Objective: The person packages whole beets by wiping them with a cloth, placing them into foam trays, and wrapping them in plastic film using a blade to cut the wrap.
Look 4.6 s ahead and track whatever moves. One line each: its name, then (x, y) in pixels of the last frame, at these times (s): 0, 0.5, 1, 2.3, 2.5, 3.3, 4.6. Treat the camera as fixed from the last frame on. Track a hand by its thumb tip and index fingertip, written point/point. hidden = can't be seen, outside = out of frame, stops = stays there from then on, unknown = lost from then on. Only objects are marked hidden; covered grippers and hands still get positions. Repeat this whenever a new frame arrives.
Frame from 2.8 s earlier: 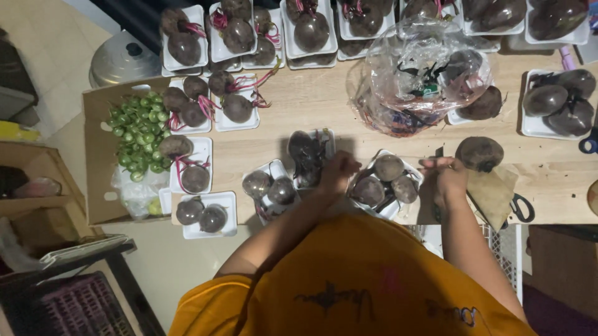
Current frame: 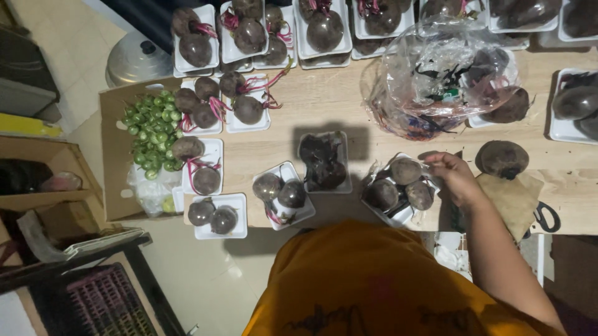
white foam tray: (400, 191) (399, 191) (398, 194) (397, 195) (399, 194) (389, 174) (392, 165)
beet with long red stems: (406, 171) (406, 171) (406, 171) (390, 180) (392, 180) (377, 155) (379, 149)
round beet with dark stems: (382, 195) (382, 195) (382, 195) (376, 206) (378, 206) (374, 186) (394, 181)
oval beet with dark stems: (419, 195) (419, 195) (419, 195) (412, 199) (414, 198) (405, 161) (408, 149)
clear plastic film: (404, 185) (404, 184) (403, 187) (409, 161) (410, 164) (428, 195) (521, 56)
right hand: (428, 169)/(426, 158) (424, 168)/(420, 163) (428, 157)/(424, 159) (419, 151)/(411, 146) (416, 157)/(411, 152) (436, 205)/(431, 199) outside

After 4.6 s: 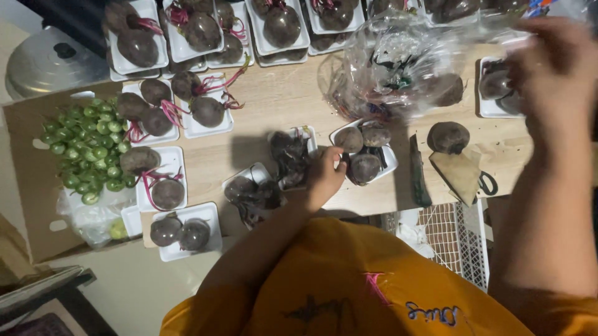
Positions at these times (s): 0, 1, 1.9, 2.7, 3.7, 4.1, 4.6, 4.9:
beet with long red stems: (349, 140) (349, 140) (352, 141) (321, 107) (391, 61) (402, 64) (401, 71) (403, 72)
green utility knife: (419, 173) (419, 173) (413, 165) (448, 91) (451, 91) (438, 92) (436, 103) (438, 104)
left hand: (342, 163)/(341, 152) (341, 176)/(337, 165) (360, 151)/(346, 134) (297, 91)/(338, 109) (399, 63)/(387, 49) (425, 75)/(379, 41) (423, 83)/(385, 43) (426, 82)/(388, 45)
right hand: (528, 48)/(534, 36) (441, 50)/(443, 44) (414, 174)/(423, 158) (417, 81)/(422, 89) (463, 88)/(453, 75) (461, 82)/(443, 79) (466, 77)/(444, 85) (463, 76)/(444, 92)

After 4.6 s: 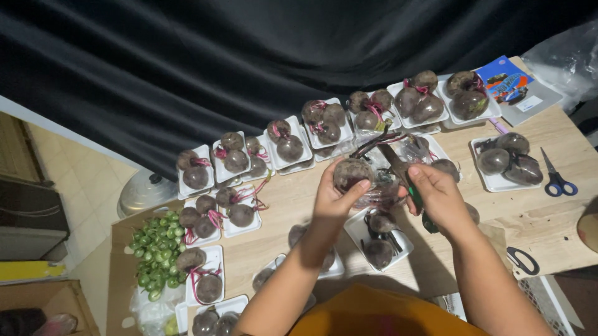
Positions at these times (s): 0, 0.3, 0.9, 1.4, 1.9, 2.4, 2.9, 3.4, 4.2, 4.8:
beet with long red stems: (353, 176) (355, 177) (357, 180) (361, 177) (346, 155) (346, 161) (351, 165) (353, 168) (350, 170) (352, 174)
green utility knife: (410, 189) (411, 190) (409, 200) (414, 205) (434, 169) (421, 185) (410, 180) (416, 181) (412, 178) (410, 173)
left hand: (366, 184)/(341, 159) (369, 184)/(345, 159) (374, 184)/(353, 168) (382, 183)/(360, 169) (361, 155)/(335, 143) (361, 168)/(331, 146) (381, 179)/(351, 153) (378, 179)/(350, 155) (349, 163)/(341, 160) (335, 161)/(361, 174)
right hand: (416, 171)/(401, 178) (412, 171)/(402, 184) (401, 179)/(393, 190) (397, 177)/(394, 191) (412, 169)/(419, 162) (415, 169)/(406, 173) (391, 177)/(389, 167) (393, 175)/(398, 164) (400, 176)/(395, 169) (401, 169)/(396, 164)

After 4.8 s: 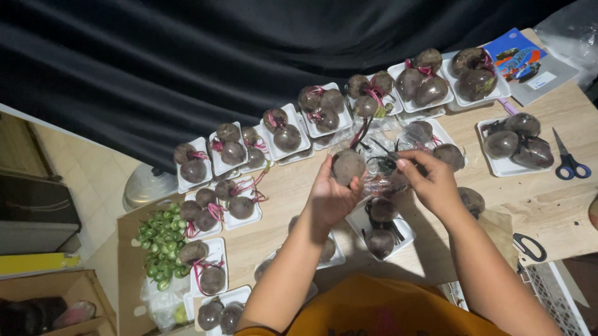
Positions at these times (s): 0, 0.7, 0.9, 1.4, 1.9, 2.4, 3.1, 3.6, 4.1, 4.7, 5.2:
beet with long red stems: (349, 167) (347, 168) (349, 168) (353, 172) (357, 174) (366, 153) (356, 143) (334, 187) (355, 197) (388, 194) (377, 221)
green utility knife: (409, 165) (397, 162) (397, 164) (405, 164) (404, 166) (404, 153) (427, 150) (446, 235) (448, 246) stops
tan wiping cloth: (498, 229) (498, 229) (498, 229) (498, 229) (498, 229) (498, 229) (498, 229) (498, 229) (481, 231) (442, 228) (387, 253)
left hand: (331, 153)/(358, 166) (330, 156)/(360, 169) (332, 156)/(360, 169) (337, 155)/(359, 167) (345, 151)/(367, 174) (358, 138)/(358, 140) (349, 139)/(340, 128) (317, 185)/(338, 175) (350, 206)/(353, 198) (400, 212)/(375, 182) (395, 248)/(369, 204)
right hand: (400, 161)/(395, 155) (399, 158)/(391, 160) (398, 161)/(391, 160) (403, 162)/(396, 157) (400, 162)/(391, 163) (405, 148)/(397, 148) (415, 151)/(416, 144) (439, 225)/(442, 222) (476, 236)/(496, 229) (463, 213)/(475, 195) (401, 175)/(393, 178)

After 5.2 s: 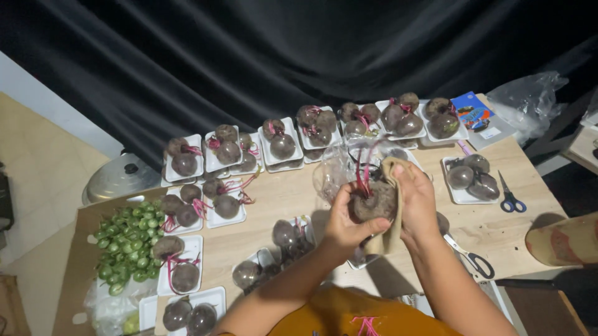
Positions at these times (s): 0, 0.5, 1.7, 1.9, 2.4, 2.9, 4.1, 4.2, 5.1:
beet with long red stems: (373, 203) (343, 204) (340, 218) (340, 215) (335, 212) (320, 215) (333, 220) (337, 221) (332, 229)
tan wiping cloth: (392, 207) (349, 223) (338, 247) (346, 236) (333, 235) (324, 238) (341, 233) (344, 234) (345, 231)
left hand: (389, 221)/(367, 188) (363, 223)/(342, 191) (342, 241)/(328, 202) (332, 235)/(326, 198) (344, 228)/(332, 198) (335, 233)/(317, 199) (350, 245)/(330, 202) (347, 247)/(330, 200) (339, 247)/(333, 205)
right hand: (395, 167)/(388, 169) (367, 180)/(361, 175) (356, 201)/(355, 192) (365, 188)/(359, 181) (363, 187)/(353, 186) (339, 205)/(338, 191) (350, 201)/(346, 195) (359, 196)/(355, 192) (344, 204)/(343, 195)

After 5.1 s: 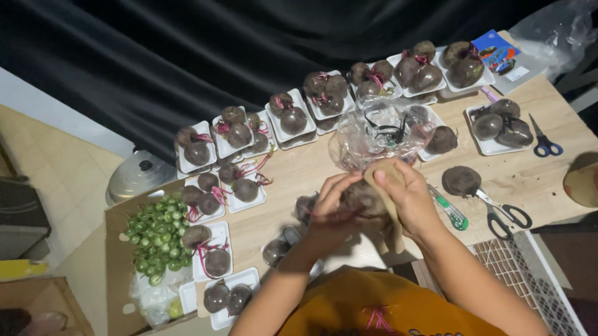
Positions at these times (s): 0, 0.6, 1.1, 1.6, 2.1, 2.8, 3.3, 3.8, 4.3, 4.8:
beet with long red stems: (363, 200) (345, 193) (366, 206) (309, 226) (300, 236) (300, 238) (295, 247) (315, 205) (325, 178) (325, 179)
round beet with dark stems: hidden hidden hidden (382, 219) (378, 222) (420, 200) stops
oval beet with dark stems: hidden hidden hidden (384, 192) (384, 192) (384, 192) (381, 194) (508, 176) (496, 179) (490, 173)
tan wiping cloth: (386, 201) (403, 200) (396, 185) (431, 202) (446, 214) (446, 214) (446, 214) (446, 214) (446, 214) (440, 202)
left hand: (373, 218)/(360, 175) (321, 191)/(352, 181) (347, 203)/(366, 198) (296, 224)/(305, 217) (292, 240)/(297, 232) (299, 242)/(297, 236) (293, 246)/(290, 237) (330, 210)/(320, 205) (336, 181)/(318, 165) (354, 195)/(353, 195)
right hand: (371, 172)/(369, 164) (413, 163)/(407, 154) (386, 165)/(390, 157) (414, 207)/(428, 186) (390, 240)/(377, 223) (427, 219)/(418, 202) (381, 205)/(391, 186) (495, 181)/(522, 176) (485, 199)/(502, 192) (460, 209)/(461, 206)

